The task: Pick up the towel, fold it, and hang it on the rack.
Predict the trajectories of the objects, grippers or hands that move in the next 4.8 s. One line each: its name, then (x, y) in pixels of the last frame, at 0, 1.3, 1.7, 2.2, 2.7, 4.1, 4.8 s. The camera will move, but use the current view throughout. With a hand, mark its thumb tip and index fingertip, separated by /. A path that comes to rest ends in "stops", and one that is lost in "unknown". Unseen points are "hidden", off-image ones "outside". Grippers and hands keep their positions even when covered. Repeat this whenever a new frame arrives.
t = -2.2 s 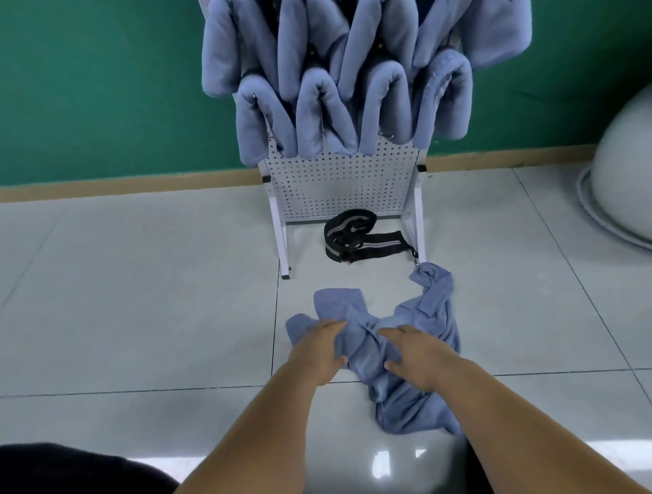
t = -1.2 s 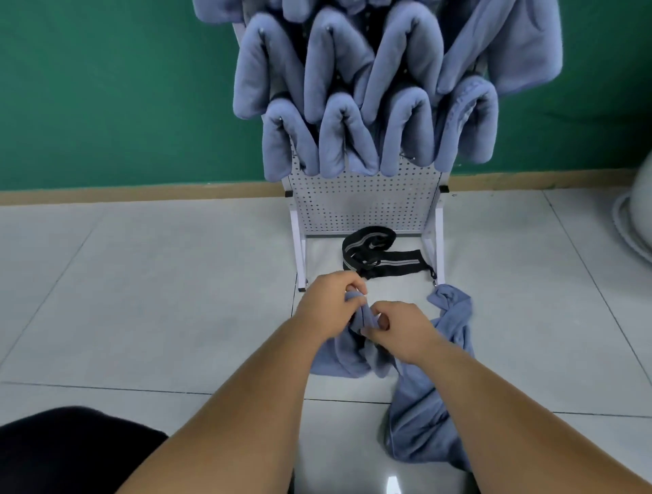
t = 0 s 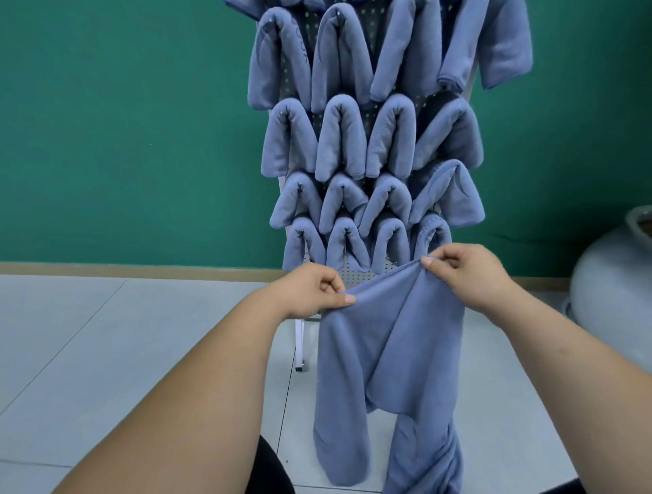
blue-gray towel: (392, 351) (385, 309) (384, 315) (389, 337) (381, 303) (387, 339) (359, 314)
left hand: (355, 301)/(340, 302) (292, 290)/(295, 293) (325, 262)/(329, 268) (372, 273)/(375, 275) (344, 264)/(348, 262) (383, 276)/(382, 267) (293, 233)/(293, 233)
right hand: (423, 260)/(429, 272) (463, 257)/(468, 268) (426, 268)/(428, 273) (398, 279)/(401, 271) (421, 263)/(418, 261) (390, 282)/(392, 284) (438, 306)/(443, 308)

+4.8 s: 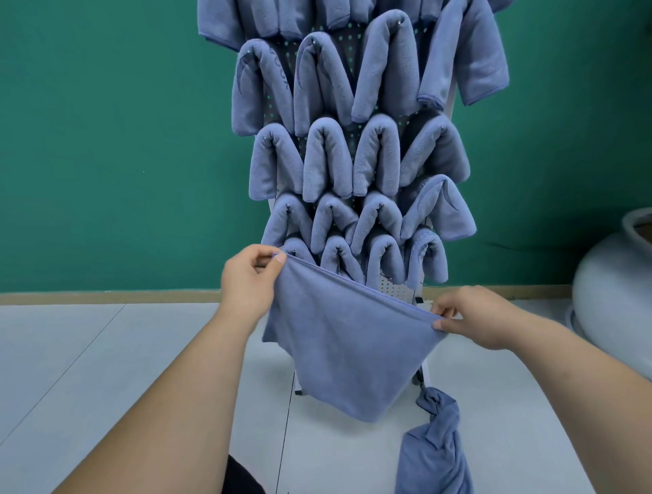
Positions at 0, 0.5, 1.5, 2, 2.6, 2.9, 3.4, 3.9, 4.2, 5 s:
blue-gray towel: (351, 336) (355, 320) (380, 285) (376, 335) (385, 362) (381, 354) (393, 331) (391, 332) (391, 333) (375, 331)
left hand: (281, 256)/(281, 257) (268, 281)/(269, 283) (274, 243)/(281, 254) (351, 273)/(351, 275) (365, 282)/(373, 281) (364, 291)/(371, 283) (343, 301)/(344, 285) (340, 296)/(340, 284) (337, 297)/(333, 287) (321, 296)/(323, 297)
right hand: (433, 324)/(438, 326) (433, 279)/(441, 287) (480, 230)/(473, 245) (406, 267)/(402, 265) (379, 288)/(373, 278) (387, 286)/(385, 282) (406, 275)/(399, 271) (404, 278)/(398, 272) (404, 278)/(398, 272) (409, 287)/(406, 288)

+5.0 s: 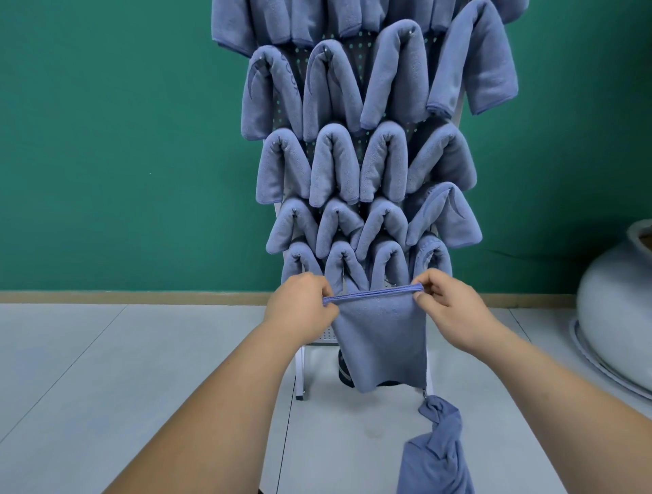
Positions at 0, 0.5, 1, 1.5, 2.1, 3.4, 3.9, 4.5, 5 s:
blue-gray towel: (380, 338) (383, 376) (355, 339) (371, 338) (386, 294) (381, 298) (378, 304) (344, 321) (302, 315)
left hand: (326, 302)/(328, 303) (373, 299)/(364, 301) (342, 266)/(346, 267) (304, 279)/(308, 281) (284, 244)/(289, 252) (308, 277)/(305, 285) (308, 282)/(293, 289) (335, 314)/(329, 306) (304, 322)/(304, 313)
right hand: (415, 294)/(412, 295) (377, 294)/(377, 287) (392, 362)/(400, 357) (440, 363)/(450, 353) (458, 249)/(457, 253) (446, 288)/(443, 282) (438, 291)/(447, 289) (356, 318)/(364, 302) (303, 316)/(308, 310)

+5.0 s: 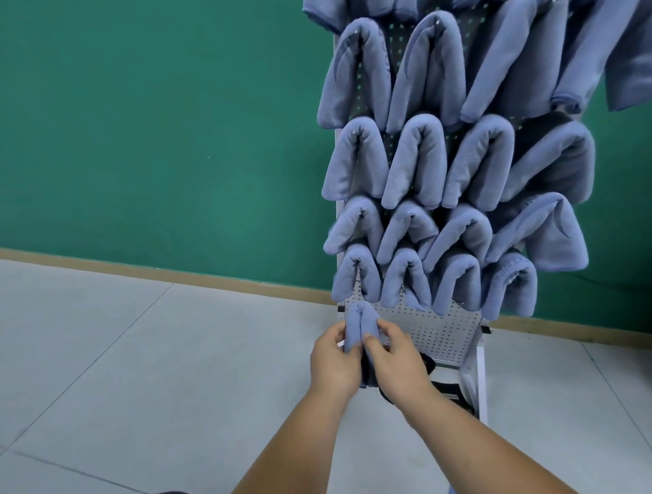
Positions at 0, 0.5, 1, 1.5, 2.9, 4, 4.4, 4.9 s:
blue-gray towel: (362, 328) (358, 294) (357, 295) stops
blue-gray towel: outside outside outside outside outside outside outside (570, 466)
left hand: (364, 337)/(364, 327) (342, 313)/(346, 291) (338, 311)/(350, 298) (351, 331)/(354, 323) outside (386, 363)/(392, 363) (391, 347)/(400, 347) (376, 342)/(382, 346)
right hand: (365, 332)/(368, 323) (375, 300)/(371, 286) (374, 303)/(368, 294) (372, 335)/(372, 324) outside (420, 359)/(425, 371) (453, 349)/(459, 364) (536, 325)/(539, 338)

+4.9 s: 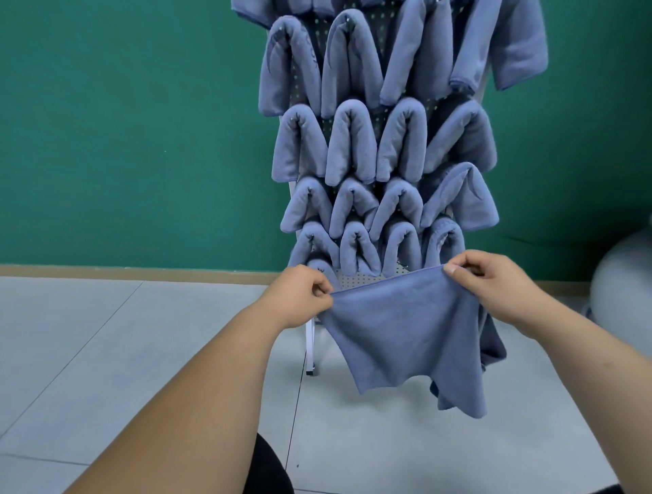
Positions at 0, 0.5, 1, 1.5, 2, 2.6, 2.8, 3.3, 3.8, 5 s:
blue-gray towel: (413, 331) (411, 341) (400, 326) (406, 317) (395, 343) (403, 332) (401, 344) (395, 325) (383, 349) (373, 315)
left hand: (324, 299)/(330, 302) (387, 284)/(392, 269) (372, 269)/(369, 274) (371, 280)/(372, 266) (371, 279)/(368, 283) (378, 278)/(379, 260) (382, 276)/(383, 257) (403, 278)/(401, 264) (394, 282)/(389, 269) (300, 249)/(299, 251)
right hand: (446, 268)/(448, 278) (407, 278)/(411, 285) (450, 294)/(441, 298) (434, 286)/(420, 285) (431, 295)/(433, 295) (425, 295)/(405, 280) (408, 282)/(410, 284) (404, 279)/(411, 285) (401, 287)/(408, 290) (443, 282)/(448, 286)

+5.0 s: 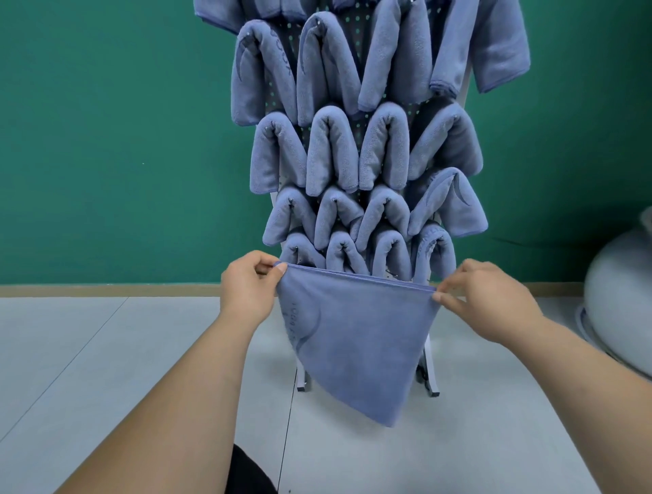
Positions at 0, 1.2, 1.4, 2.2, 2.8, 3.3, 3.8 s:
blue-gray towel: (359, 334) (385, 317) (391, 298) (388, 321) (389, 366) (391, 332) (364, 338)
left hand: (281, 264)/(280, 266) (293, 270)/(292, 275) (293, 246)/(297, 254) (372, 274)/(367, 275) (378, 288)/(377, 284) (340, 297)/(354, 276) (349, 295)/(348, 294)
right hand: (432, 295)/(438, 298) (459, 255)/(455, 264) (474, 236)/(468, 246) (405, 272)/(404, 268) (388, 290)/(383, 283) (400, 284)/(397, 278) (419, 313)/(418, 307)

